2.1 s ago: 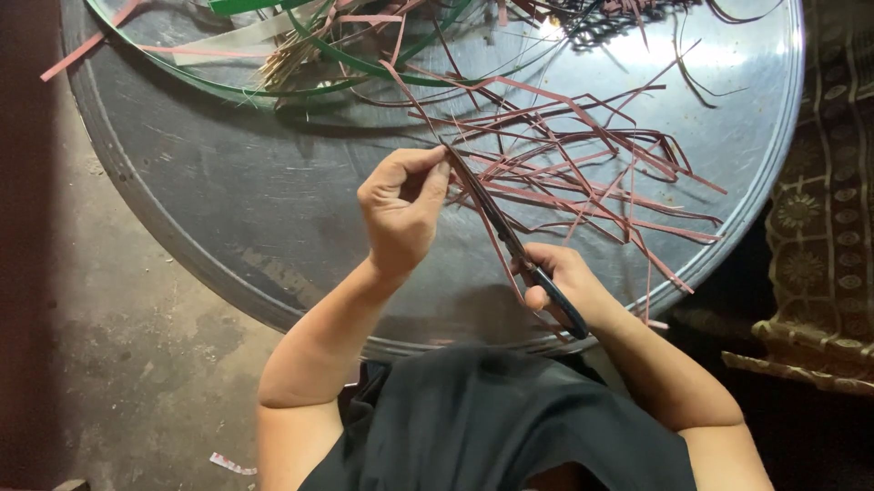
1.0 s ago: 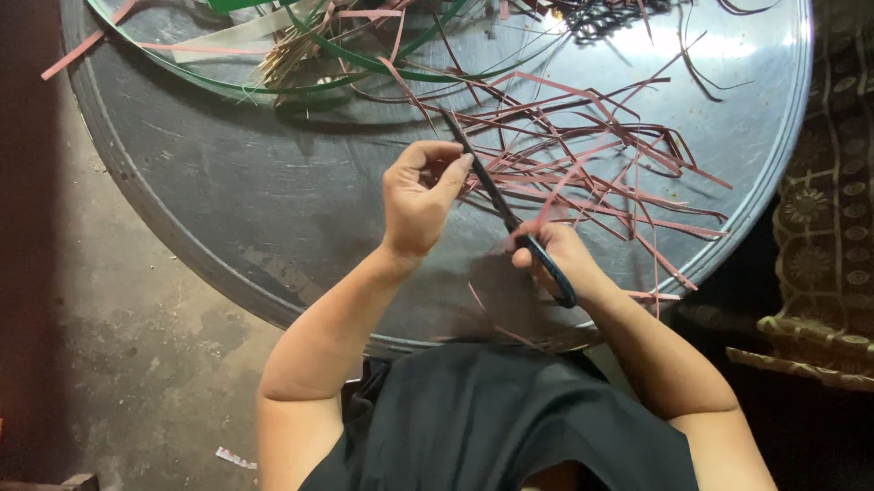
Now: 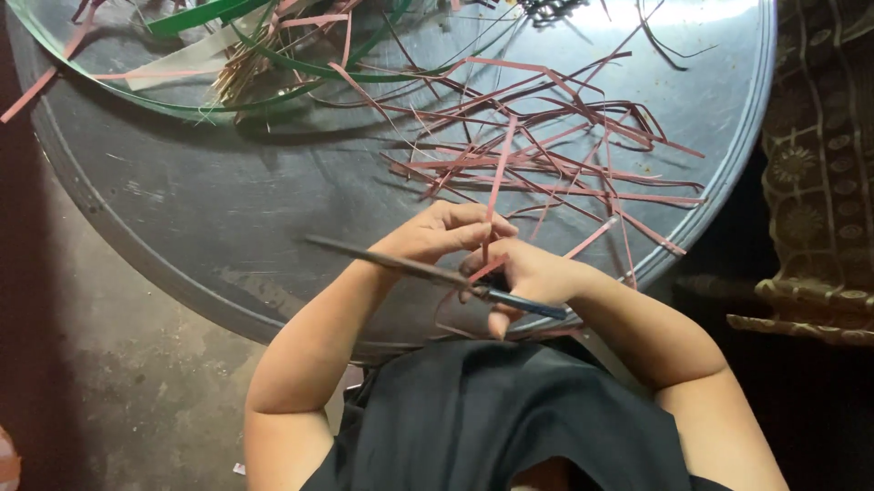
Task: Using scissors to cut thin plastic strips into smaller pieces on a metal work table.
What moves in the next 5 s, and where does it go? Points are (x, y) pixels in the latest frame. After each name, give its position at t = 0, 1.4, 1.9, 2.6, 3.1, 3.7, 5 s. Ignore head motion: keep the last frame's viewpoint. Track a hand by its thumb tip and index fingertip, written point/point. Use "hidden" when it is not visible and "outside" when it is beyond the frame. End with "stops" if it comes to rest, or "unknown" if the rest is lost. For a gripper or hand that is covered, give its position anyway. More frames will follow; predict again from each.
large black-handled scissors: (464, 284) (666, 197) (678, 213) (649, 211) (646, 219) (647, 236) (521, 287)
thin pink plastic strip: (497, 184) (522, 244) (540, 217) stops
thin pink plastic strip: (471, 334) (534, 322) (543, 258) (520, 252) stops
wide pink plastic strap: hidden hidden hidden hidden outside (463, 95) (379, 82)
left hand: (492, 224)/(510, 226) (498, 304)/(497, 298) (523, 180)/(517, 175) outside (465, 4)/(447, 14) (420, 266)/(418, 261) (459, 199)/(449, 201)
right hand: (487, 339)/(476, 300) (665, 252)/(613, 221) (663, 263)/(620, 227) (620, 261)/(592, 229) (619, 266)/(592, 231) (613, 290)/(582, 238) (542, 362)/(495, 283)

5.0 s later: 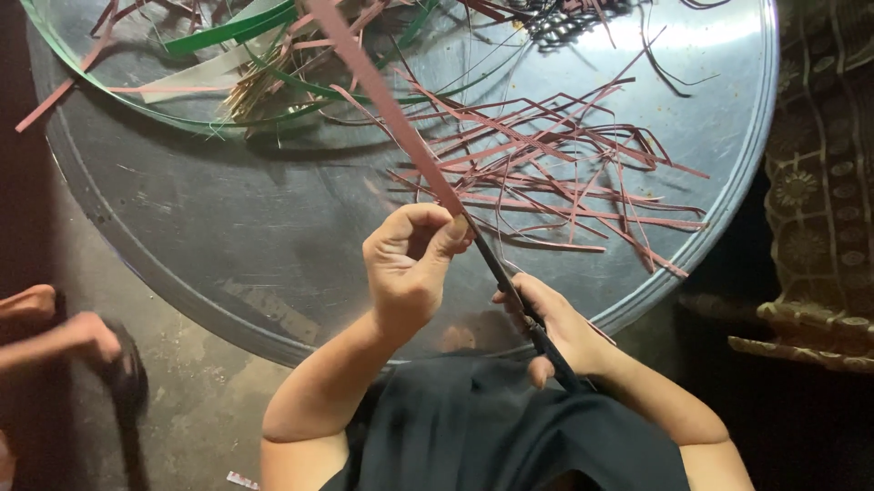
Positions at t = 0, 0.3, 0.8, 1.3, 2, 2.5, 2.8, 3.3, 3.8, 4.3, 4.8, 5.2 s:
wide pink plastic strap: (389, 109) (401, 106) (403, 108) (411, 108) (414, 114) (386, 133) (367, 132) (372, 137) (353, 155) (375, 157) (385, 156) (390, 160)
left hand: (463, 224)/(453, 225) (466, 222)/(461, 228) (464, 218)/(461, 228) (466, 218)/(465, 228) (464, 220)/(465, 229) (412, 192)/(423, 184) (420, 196)/(416, 194) (425, 194)/(417, 198) (380, 178)/(378, 182) (411, 191)/(408, 196) stops
right hand: (541, 388)/(496, 305) (532, 378)/(490, 291) (533, 382)/(488, 289) (539, 374)/(494, 289) (533, 353)/(509, 306) (538, 367)/(509, 324) (529, 363)/(507, 326) (533, 363)/(511, 328) (539, 372)/(517, 337) (558, 378)/(511, 319) (545, 371)/(519, 329) (536, 364)/(523, 329)

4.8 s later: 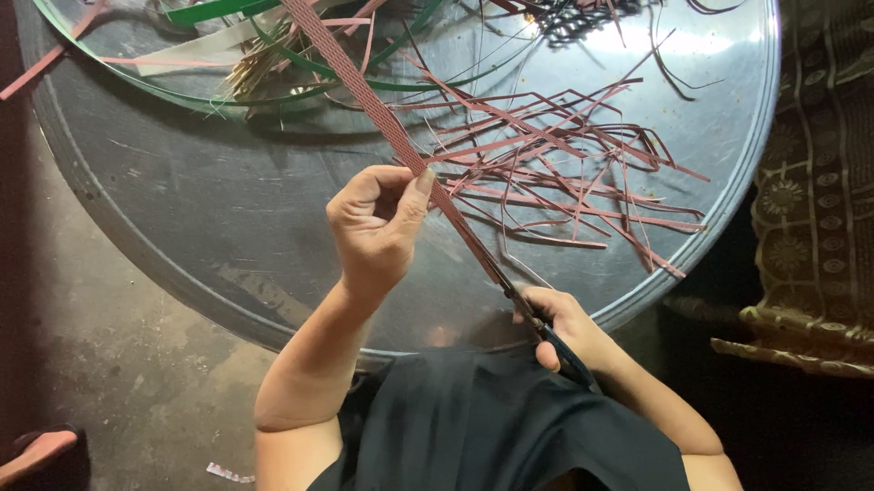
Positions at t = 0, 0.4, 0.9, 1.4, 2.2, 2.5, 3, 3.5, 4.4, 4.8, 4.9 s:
wide pink plastic strap: (400, 142) (404, 146) (417, 151) (424, 158) (419, 163) (384, 166) (410, 173) (414, 173) (389, 168) (414, 176) (421, 179)
left hand: (428, 179)/(423, 185) (431, 183)/(426, 188) (443, 189)/(437, 197) (450, 193)/(445, 207) (441, 193)/(438, 203) (390, 166)/(386, 173) (425, 181)/(420, 193) (427, 182)/(421, 198) (396, 166)/(389, 173) (424, 181)/(413, 191) (432, 184)/(420, 194)
right hand: (552, 365)/(523, 323) (541, 358)/(525, 323) (551, 368)/(513, 316) (546, 361)/(510, 317) (534, 353)/(514, 316) (531, 360)/(515, 325) (562, 371)/(513, 324) (541, 359)/(517, 322) (538, 361)/(525, 329) (558, 373)/(516, 319) (559, 373)/(514, 316)

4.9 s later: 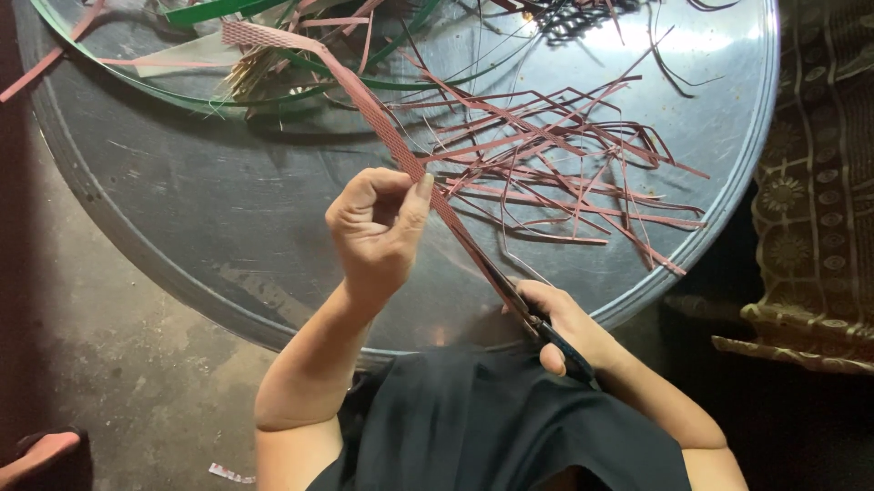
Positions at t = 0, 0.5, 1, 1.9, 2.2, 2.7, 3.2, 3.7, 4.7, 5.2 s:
wide pink plastic strap: (419, 177) (422, 181) (423, 182) (420, 182) (420, 197) (441, 209) (444, 217) (445, 219) (429, 209) (447, 210)
left hand: (429, 182)/(418, 192) (429, 188)/(420, 196) (426, 186)/(418, 195) (404, 169)/(404, 171) (410, 172)/(407, 175) (431, 186)/(421, 201) (428, 191)/(417, 203) (427, 192)/(419, 204) (399, 167)/(390, 176) (426, 176)/(414, 186)
right hand: (559, 370)/(513, 314) (548, 360)/(519, 321) (536, 350)/(519, 321) (539, 356)/(516, 328) (537, 360)/(519, 331) (545, 357)/(509, 317) (542, 357)/(507, 319) (549, 359)/(511, 320) (531, 356)/(517, 328) (547, 350)/(505, 313)

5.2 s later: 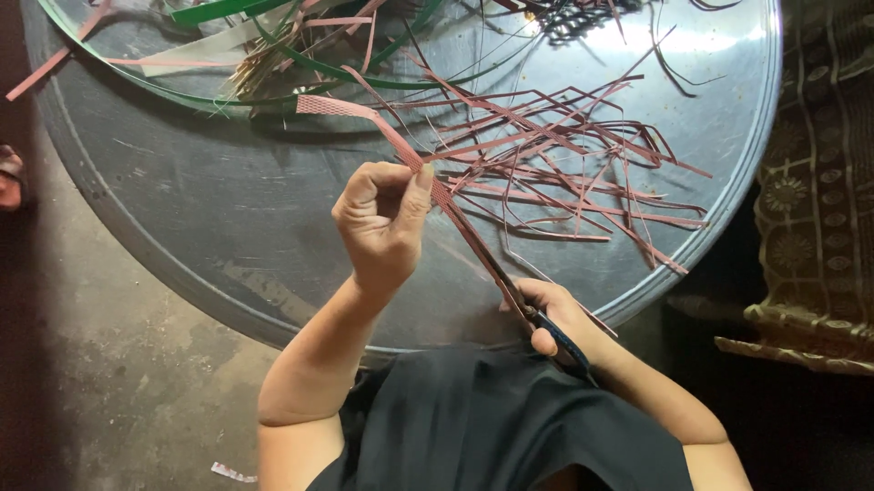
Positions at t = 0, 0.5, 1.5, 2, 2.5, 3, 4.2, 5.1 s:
wide pink plastic strap: (449, 207) (452, 212) (423, 215) (424, 215) (439, 220) (440, 221) (456, 223) (447, 223)
left hand: (428, 174)/(417, 184) (427, 178)/(418, 187) (372, 157)/(356, 128) (367, 159)/(339, 123) (407, 177)/(384, 139) (408, 175)/(385, 138) (437, 183)/(436, 198) (414, 174)/(409, 151)
right hand: (548, 348)/(507, 312) (535, 345)/(512, 314) (533, 353)/(515, 327) (535, 352)/(520, 330) (544, 354)/(513, 320) (533, 351)/(514, 321) (538, 347)/(509, 315) (528, 352)/(510, 318)

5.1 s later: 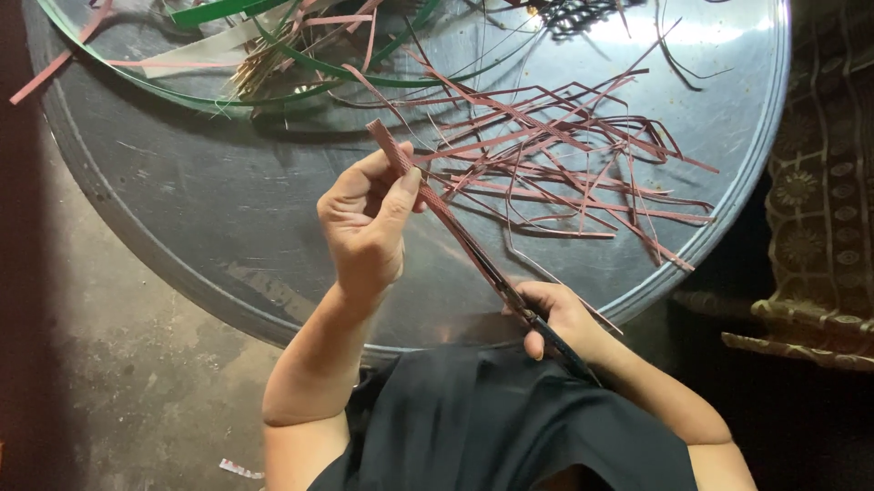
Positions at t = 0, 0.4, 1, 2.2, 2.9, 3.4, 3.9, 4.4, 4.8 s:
large black-handled scissors: (520, 306) (523, 304) (524, 299) (527, 305) (526, 302) (530, 297) (523, 285) (522, 277) (519, 263)
wide pink plastic strap: (449, 222) (461, 224) (466, 226) (467, 236) (462, 233) (479, 254) (481, 252) (485, 247) (490, 240)
left hand: (415, 173)/(411, 151) (431, 179)/(424, 158) (439, 180)/(440, 174) (435, 183)/(430, 178) (418, 170)/(423, 159) (444, 186)/(438, 170) (442, 188)/(440, 163) (439, 180)/(436, 153) (448, 175)/(439, 144)
right hand: (532, 351)/(514, 317) (536, 348)/(508, 307) (537, 344)/(517, 314) (542, 351)/(508, 308) (531, 345)/(522, 317) (559, 352)/(518, 306) (544, 344)/(513, 300) (527, 325)/(514, 291) (528, 313)/(515, 280)

